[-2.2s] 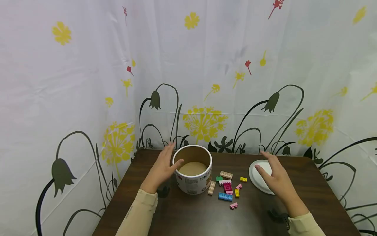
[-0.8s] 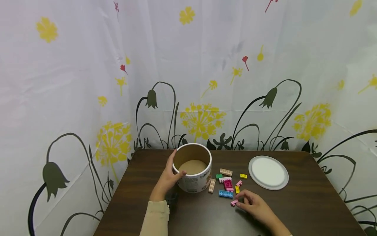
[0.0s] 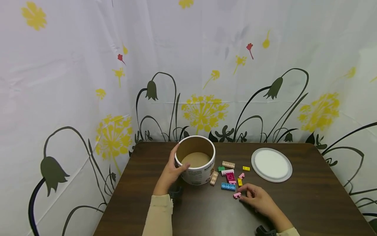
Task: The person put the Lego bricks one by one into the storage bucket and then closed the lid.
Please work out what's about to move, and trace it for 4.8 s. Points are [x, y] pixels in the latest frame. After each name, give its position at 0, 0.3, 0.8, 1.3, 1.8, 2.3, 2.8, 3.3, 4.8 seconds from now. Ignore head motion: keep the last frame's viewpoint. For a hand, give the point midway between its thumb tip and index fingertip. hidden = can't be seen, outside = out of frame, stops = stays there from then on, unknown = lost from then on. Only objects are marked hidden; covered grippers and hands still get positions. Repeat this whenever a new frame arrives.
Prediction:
small pink Lego brick: [237, 195] [237, 196] [238, 186] [222, 150] [197, 138] [193, 146] hidden hidden hidden
right hand: [230, 193] [230, 194] [231, 186] [216, 150] [191, 137] [187, 143] [188, 140] [201, 135] [233, 180]

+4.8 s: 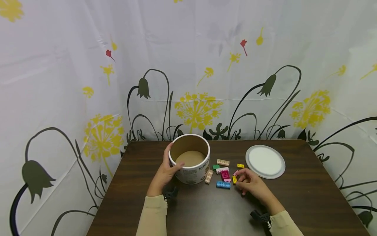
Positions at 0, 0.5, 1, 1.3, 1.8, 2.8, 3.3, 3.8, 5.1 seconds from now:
small yellow Lego brick: [234, 180] [235, 180] [234, 180] [234, 180] [235, 179] [219, 147] [198, 133] [187, 141] [190, 163]
right hand: [227, 178] [227, 179] [225, 179] [225, 180] [226, 179] [211, 148] [190, 134] [178, 142] [183, 141]

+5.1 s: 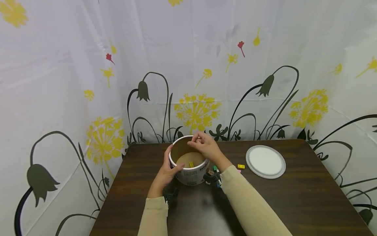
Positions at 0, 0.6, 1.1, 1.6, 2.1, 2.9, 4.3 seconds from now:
long blue Lego brick: [223, 185] [223, 185] [223, 185] [223, 185] [223, 185] [224, 186] [228, 174]
right hand: [183, 143] [218, 137] [236, 147] [223, 171] [220, 183] [220, 185] [224, 174]

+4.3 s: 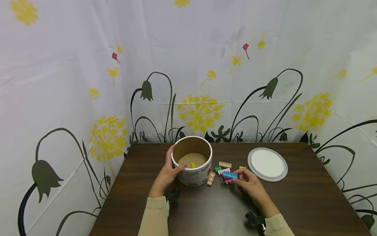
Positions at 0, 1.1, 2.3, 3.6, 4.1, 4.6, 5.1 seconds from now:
long blue Lego brick: [230, 175] [191, 130] [199, 165] stops
right hand: [226, 175] [188, 134] [184, 137] [199, 163] [215, 177] [233, 169] [229, 172]

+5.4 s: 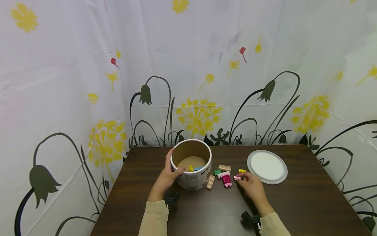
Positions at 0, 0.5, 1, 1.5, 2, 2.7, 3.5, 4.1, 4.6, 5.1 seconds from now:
small pink Lego brick: [237, 178] [236, 174] [233, 176] [230, 173] [203, 148] [184, 147] [186, 150] hidden hidden hidden
right hand: [228, 177] [227, 174] [226, 174] [223, 172] [198, 149] [178, 148] [179, 149] [182, 147] [183, 147] [199, 140]

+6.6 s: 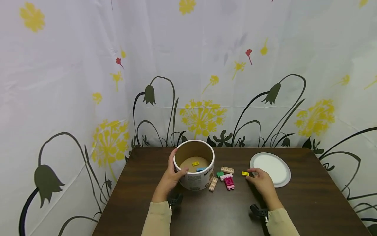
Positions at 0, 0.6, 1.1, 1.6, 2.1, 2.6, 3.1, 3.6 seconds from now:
small yellow Lego brick: [245, 174] [245, 174] [246, 173] [247, 172] [227, 148] [194, 140] [189, 146] [189, 145]
right hand: [239, 173] [239, 174] [240, 173] [240, 172] [221, 149] [188, 141] [183, 146] [184, 145]

